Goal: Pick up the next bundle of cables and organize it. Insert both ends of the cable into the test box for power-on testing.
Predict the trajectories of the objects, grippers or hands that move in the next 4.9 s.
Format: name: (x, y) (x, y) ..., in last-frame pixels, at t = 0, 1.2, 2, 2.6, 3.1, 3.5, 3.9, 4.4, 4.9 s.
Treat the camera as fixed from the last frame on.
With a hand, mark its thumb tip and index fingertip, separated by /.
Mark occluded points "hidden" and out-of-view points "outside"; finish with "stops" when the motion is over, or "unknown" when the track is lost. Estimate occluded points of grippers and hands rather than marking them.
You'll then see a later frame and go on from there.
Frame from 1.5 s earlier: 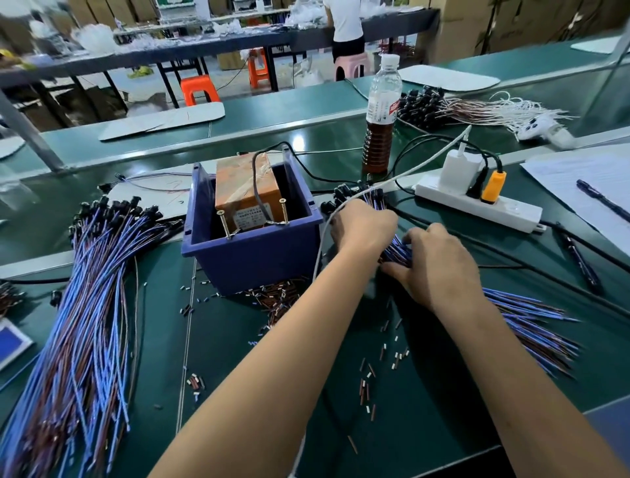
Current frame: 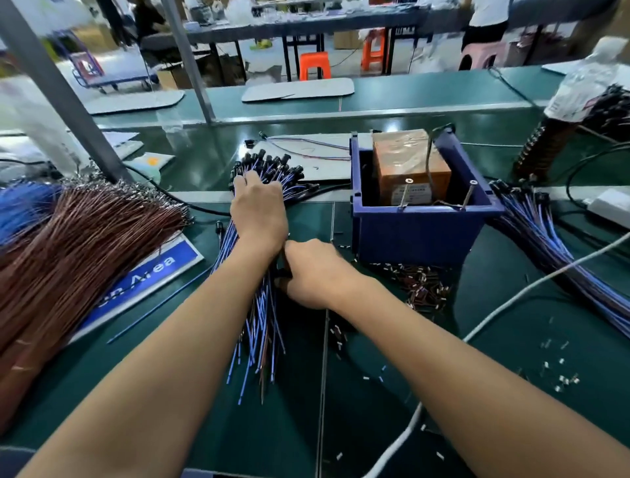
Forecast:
blue and brown cable with black lamp socket: hidden (320, 165) (472, 222) (445, 252) (436, 248) (435, 246) (437, 243) (416, 226) (439, 241)
left hand: (265, 208)/(270, 201) (251, 77)/(292, 78) (466, 230)/(462, 231) (439, 250)/(436, 260) (433, 248)/(439, 257) (436, 246)/(440, 255) (439, 244)/(444, 254) (421, 231)/(425, 247) (435, 237)/(442, 234)
right hand: (284, 277)/(292, 267) (314, 198)/(318, 196) (447, 253)/(446, 256) (457, 246)/(455, 249) (457, 243)/(458, 243) (456, 242)/(456, 253) (462, 242)/(461, 252) (435, 252)/(434, 243) (455, 235)/(455, 235)

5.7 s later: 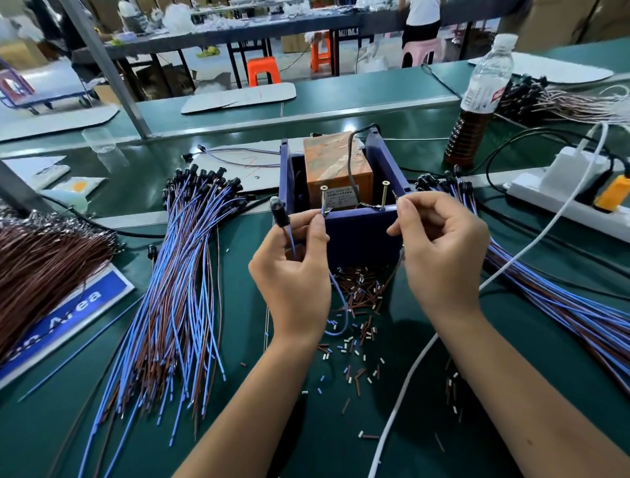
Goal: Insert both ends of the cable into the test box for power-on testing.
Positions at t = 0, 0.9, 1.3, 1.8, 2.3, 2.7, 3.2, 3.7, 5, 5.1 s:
blue and brown cable with black lamp socket: (340, 296) (304, 250) (596, 302) (537, 271) (490, 244) hidden hidden hidden hidden hidden
blue and brown cable with black lamp socket: hidden hidden hidden hidden hidden hidden hidden hidden (149, 150) (132, 133)
left hand: (314, 220)/(319, 219) (326, 217)/(333, 216) (578, 234)/(595, 241) (466, 206)/(483, 193) (441, 200)/(457, 189) (443, 194)/(454, 199) (452, 225)/(455, 220) (352, 277)/(373, 279) (151, 159)/(157, 170) (136, 135)/(145, 146)
right hand: (408, 200)/(398, 207) (407, 205)/(399, 201) outside outside (500, 244)/(506, 242) (492, 266)/(525, 278) (489, 265)/(507, 268) (342, 233)/(359, 237) (197, 231)/(201, 222) (197, 206)/(198, 203)

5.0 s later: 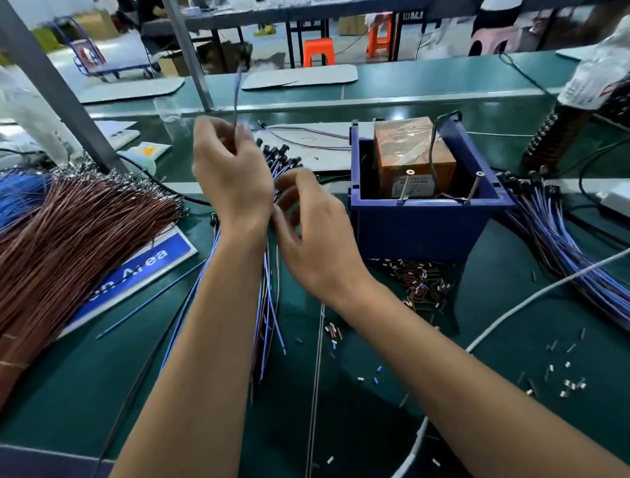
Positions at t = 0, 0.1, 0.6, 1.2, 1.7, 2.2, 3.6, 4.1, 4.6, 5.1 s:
blue and brown cable with black lamp socket: (236, 116) (226, 97) (328, 201) (440, 274) (413, 266) (389, 226) (366, 227) (369, 225) (617, 404) outside
left hand: (236, 126)/(240, 138) (228, 99)/(237, 111) (215, 115)/(229, 121) (457, 248)/(443, 250) (425, 252)/(430, 256) (410, 216)/(412, 231) (385, 205)/(393, 201) (385, 203)/(395, 197) outside (595, 230)/(604, 225)
right hand: (273, 203)/(276, 194) (281, 177)/(279, 174) (429, 250)/(434, 261) (463, 250)/(462, 261) (449, 244)/(449, 257) (443, 244)/(438, 232) (492, 198)/(479, 194) (496, 197)/(482, 191) outside outside

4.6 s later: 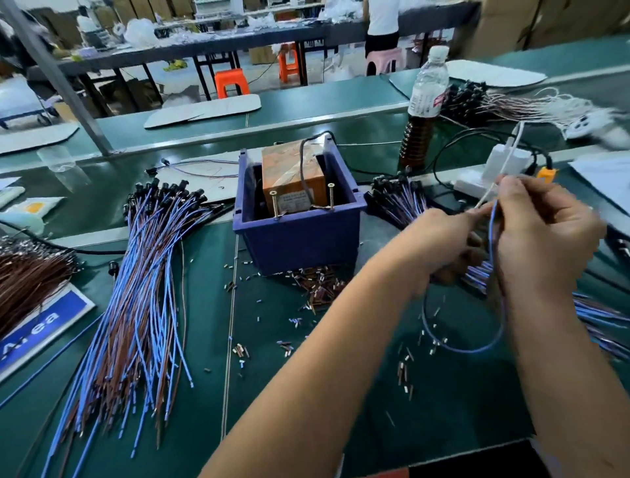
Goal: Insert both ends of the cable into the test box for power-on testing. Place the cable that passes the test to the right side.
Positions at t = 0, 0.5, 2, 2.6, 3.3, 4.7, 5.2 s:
blue and brown cable with black lamp socket: (463, 349) (488, 301) hidden hidden hidden hidden hidden
blue and brown cable with black lamp socket: hidden hidden hidden hidden hidden (220, 220) (235, 258)
left hand: (473, 210)/(473, 246) (446, 212)/(449, 207) (388, 180)/(386, 179) (423, 223)/(435, 215) (173, 232)/(168, 225) (120, 174)/(127, 184) (137, 216)/(148, 225)
right hand: (511, 177)/(501, 181) (613, 206)/outside (466, 242)/(464, 248) (439, 208)/(433, 205) (200, 284)/(206, 284) (322, 226)/(309, 239) (300, 300)/(307, 308)

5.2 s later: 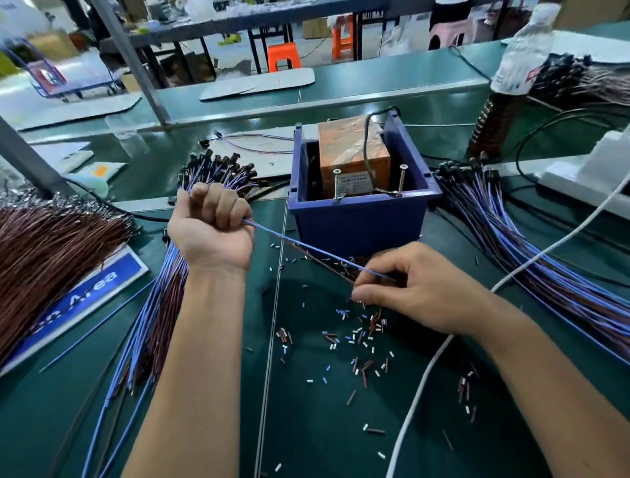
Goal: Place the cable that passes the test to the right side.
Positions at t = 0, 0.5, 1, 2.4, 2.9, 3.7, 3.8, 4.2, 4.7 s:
blue and brown cable with black lamp socket: (285, 239) (403, 246) (374, 254) (362, 249) (363, 246) (374, 236) (376, 239) (378, 234) (369, 223)
left hand: (192, 186)/(202, 196) (394, 236)/(400, 227) (377, 240)/(384, 247) (356, 218)/(343, 251) (353, 236)/(353, 241) (379, 238)/(384, 241) (381, 243)/(386, 241) (383, 236)/(389, 242) (376, 227)/(377, 239)
right hand: (352, 292)/(358, 301) (378, 259)/(391, 282) (399, 245)/(392, 250) (384, 276)/(390, 233) (390, 244)/(390, 241) (410, 233)/(413, 232) (407, 235)/(410, 236) (407, 235)/(403, 236) (403, 233)/(405, 226)

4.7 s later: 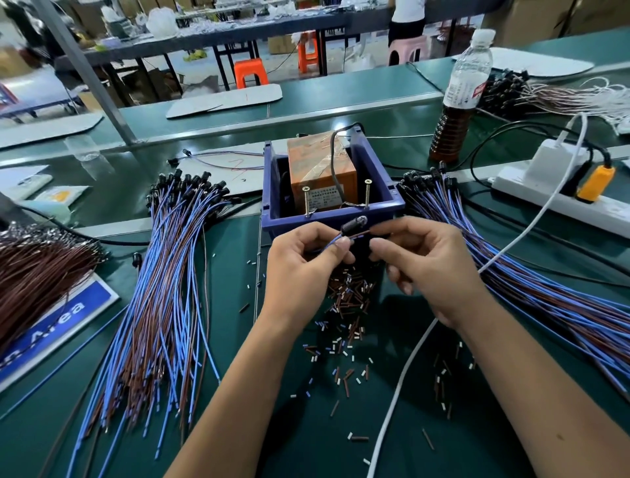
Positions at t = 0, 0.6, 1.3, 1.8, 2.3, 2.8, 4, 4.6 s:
blue and brown cable with black lamp socket: (340, 236) (347, 238) (322, 240) (324, 237) (343, 293) (345, 294) (615, 324) (564, 293)
left hand: (346, 239)/(347, 251) (356, 240)/(359, 254) (335, 234)/(338, 250) (291, 217)/(299, 216) (289, 225)/(295, 222) (296, 230)/(305, 229) unknown
right hand: (371, 243)/(373, 236) (378, 239)/(375, 241) (351, 236)/(340, 229) (394, 187)/(386, 193) (392, 207)/(385, 208) (385, 206)/(378, 196) outside (604, 203)/(600, 202)

